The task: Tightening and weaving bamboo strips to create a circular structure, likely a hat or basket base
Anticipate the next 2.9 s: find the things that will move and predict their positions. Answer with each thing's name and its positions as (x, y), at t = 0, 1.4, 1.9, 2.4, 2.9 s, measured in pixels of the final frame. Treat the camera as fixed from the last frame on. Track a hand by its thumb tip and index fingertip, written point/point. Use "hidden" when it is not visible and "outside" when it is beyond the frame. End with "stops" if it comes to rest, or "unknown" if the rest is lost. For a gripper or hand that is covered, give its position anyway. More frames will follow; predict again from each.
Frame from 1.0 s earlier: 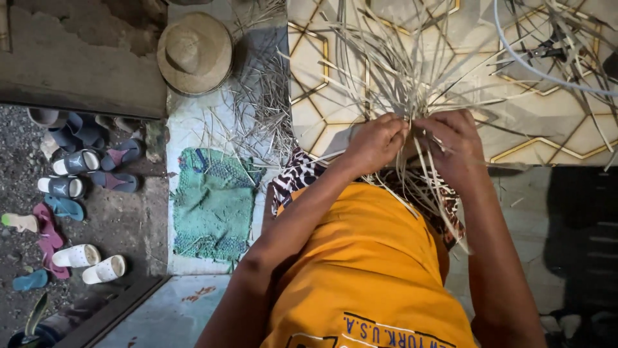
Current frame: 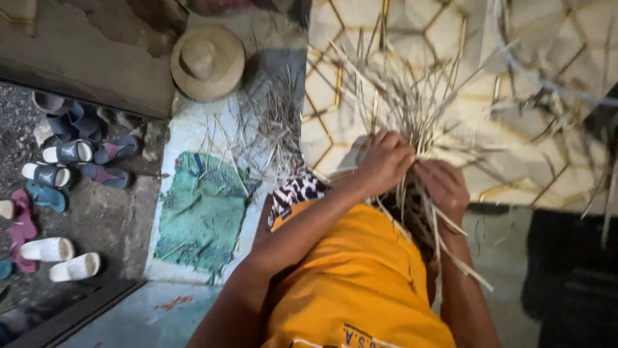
partly woven bamboo strip piece: (415, 155) (409, 134) (407, 148) stops
left hand: (414, 157)/(413, 154) (406, 143)/(408, 134) (401, 158)/(402, 149) (398, 154)/(402, 155) (401, 153)/(406, 156)
right hand: (418, 174)/(416, 167) (410, 159)/(409, 153) (414, 151)/(416, 154) (408, 154)/(412, 152) (405, 168)/(405, 161)

